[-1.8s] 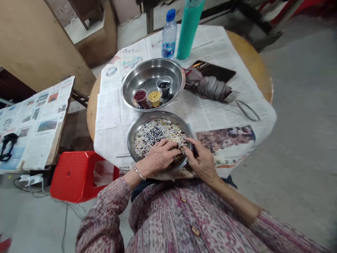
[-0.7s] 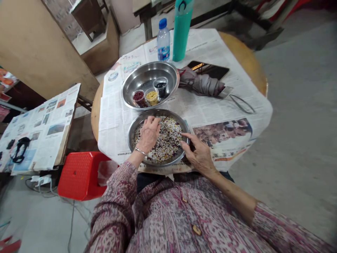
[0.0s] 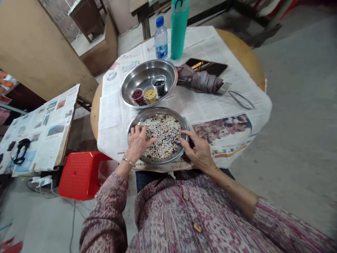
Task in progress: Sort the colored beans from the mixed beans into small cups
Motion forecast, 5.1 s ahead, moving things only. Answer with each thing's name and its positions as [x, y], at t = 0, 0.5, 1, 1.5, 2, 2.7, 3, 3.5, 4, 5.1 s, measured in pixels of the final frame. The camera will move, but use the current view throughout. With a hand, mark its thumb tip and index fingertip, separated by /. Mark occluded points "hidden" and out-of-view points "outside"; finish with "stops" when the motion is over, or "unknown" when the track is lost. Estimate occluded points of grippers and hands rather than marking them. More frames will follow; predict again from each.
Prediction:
left hand: [155, 138]/[148, 130] [171, 137]/[179, 131] [148, 136]/[151, 133] [140, 146]/[144, 146] [137, 145]/[136, 139] [138, 145]/[139, 140] stops
right hand: [181, 140]/[178, 133] [181, 139]/[179, 133] [182, 140]/[179, 134] [166, 136]/[169, 132] [142, 148]/[141, 149] [154, 156]/[149, 152] [155, 130]/[152, 132] [158, 149]/[156, 152] [150, 133]/[147, 130] [153, 146]/[152, 149]

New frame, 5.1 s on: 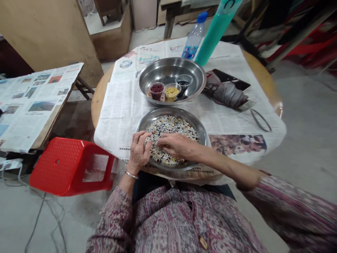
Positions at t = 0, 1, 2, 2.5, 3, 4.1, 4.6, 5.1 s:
left hand: [149, 141]/[152, 135] [150, 141]/[152, 135] [150, 141]/[153, 136] [148, 141]/[151, 136] [147, 140]/[151, 137] [163, 161]/[161, 154] [163, 128]/[161, 121] [184, 156]/[185, 148]
right hand: [163, 146]/[160, 150] [171, 145]/[166, 147] [173, 143]/[169, 147] [159, 152]/[158, 152] [166, 141]/[160, 139] [185, 143]/[181, 146] [181, 141]/[185, 148] [188, 142]/[183, 138]

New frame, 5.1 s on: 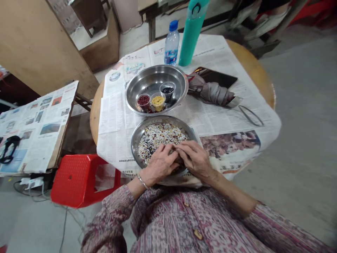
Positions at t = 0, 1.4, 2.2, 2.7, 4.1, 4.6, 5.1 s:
pile of mixed beans: [161, 141] [165, 146] [161, 148] stops
left hand: [179, 163]/[179, 154] [157, 148]/[158, 147] [145, 100]/[146, 102] [143, 101]/[145, 104] [170, 144]/[171, 138] [153, 151]/[156, 150] [153, 150]/[156, 147]
right hand: [179, 151]/[173, 147] [192, 147]/[182, 139] [188, 147]/[179, 141] stops

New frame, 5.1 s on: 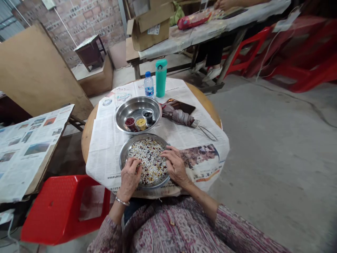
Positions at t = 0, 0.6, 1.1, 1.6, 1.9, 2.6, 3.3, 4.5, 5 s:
left hand: [140, 165]/[142, 162] [139, 166]/[142, 165] [139, 166]/[142, 165] [140, 166]/[142, 164] [140, 166]/[143, 165] [157, 151]/[149, 142] [141, 172]/[140, 171] [159, 165]/[164, 161] [148, 176]/[149, 168]

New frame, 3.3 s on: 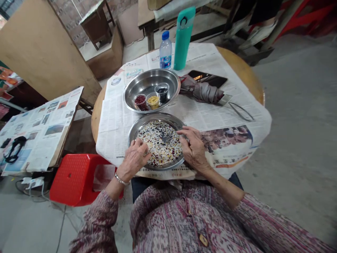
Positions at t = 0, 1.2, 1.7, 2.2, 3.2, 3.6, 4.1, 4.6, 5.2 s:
left hand: [149, 153]/[148, 152] [171, 146]/[177, 142] [157, 157]/[158, 149] [162, 136]/[167, 136] [139, 149]/[143, 149] [136, 148]/[134, 137] [138, 147]/[137, 138] stops
right hand: [181, 137]/[176, 134] [181, 137]/[175, 135] [181, 138]/[175, 135] [181, 138]/[175, 135] [180, 139]/[175, 136] [149, 164]/[138, 157] [157, 132]/[153, 124] [145, 158]/[145, 159] [161, 152]/[156, 152]

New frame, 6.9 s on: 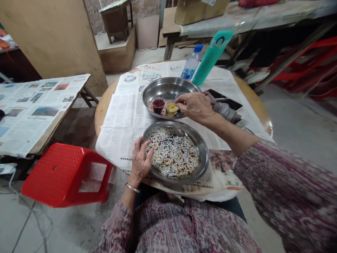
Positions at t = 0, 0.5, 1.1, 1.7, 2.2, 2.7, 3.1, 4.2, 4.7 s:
left hand: [151, 150]/[151, 143] [151, 150]/[151, 143] [152, 150]/[152, 143] [148, 149]/[146, 137] [150, 149]/[148, 138] stops
right hand: [176, 104]/[174, 105] [170, 108]/[167, 108] [164, 144]/[165, 147] [152, 159]/[150, 156] [160, 135]/[158, 132] [169, 169]/[164, 172] [163, 142]/[163, 136] [162, 151]/[161, 142] [152, 157]/[149, 155]

